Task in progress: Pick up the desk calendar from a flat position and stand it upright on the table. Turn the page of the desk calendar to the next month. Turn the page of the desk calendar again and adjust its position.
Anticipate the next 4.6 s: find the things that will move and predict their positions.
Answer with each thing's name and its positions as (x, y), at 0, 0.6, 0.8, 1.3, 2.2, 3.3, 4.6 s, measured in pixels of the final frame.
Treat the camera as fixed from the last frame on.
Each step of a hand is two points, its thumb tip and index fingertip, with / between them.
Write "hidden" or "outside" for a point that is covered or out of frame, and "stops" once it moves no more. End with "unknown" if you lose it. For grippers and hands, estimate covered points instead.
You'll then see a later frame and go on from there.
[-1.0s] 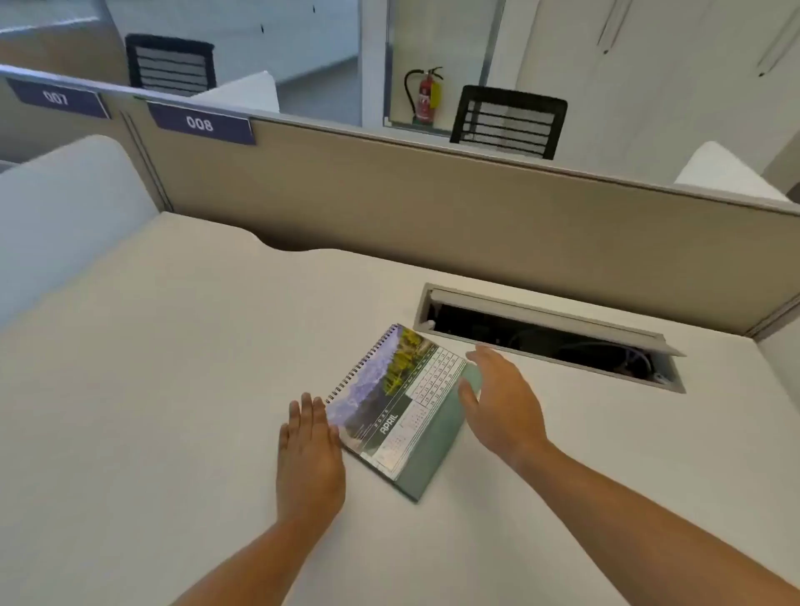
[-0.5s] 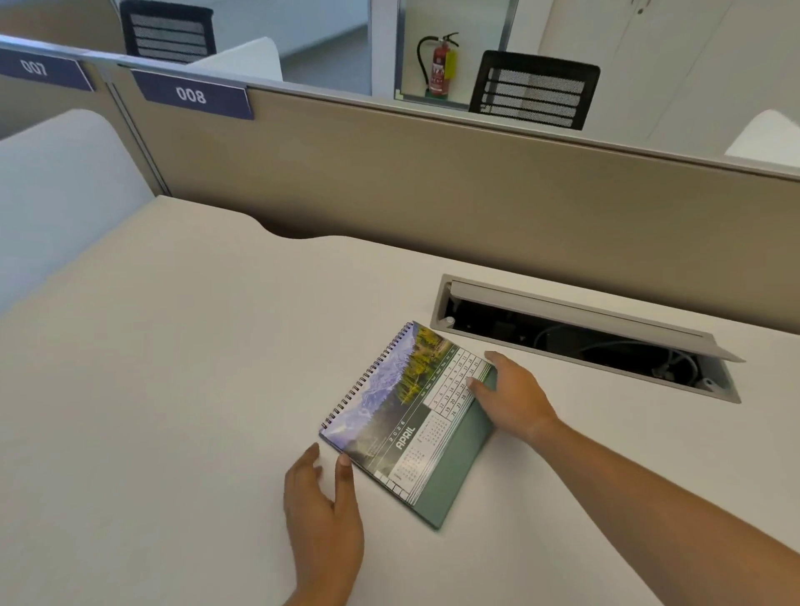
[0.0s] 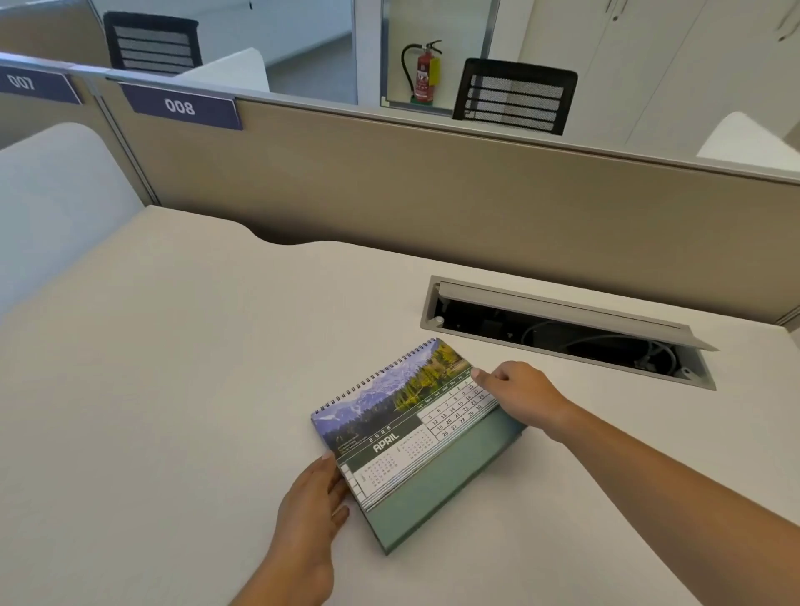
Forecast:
spiral-bound desk calendar: (415, 437) (351, 319) (341, 306) (347, 309) (351, 323) (354, 313) (351, 316)
left hand: (335, 453)/(350, 451) (268, 339)/(287, 333) (251, 323)/(287, 316) (264, 328)/(299, 321) (288, 359)/(291, 352) (297, 334)/(270, 320) (219, 300)/(264, 320)
right hand: (473, 367)/(489, 392) (432, 266)/(420, 291) (418, 254)/(400, 279) (411, 272)/(408, 285) (417, 278)/(404, 288) (442, 327)/(419, 295) (463, 274)/(424, 298)

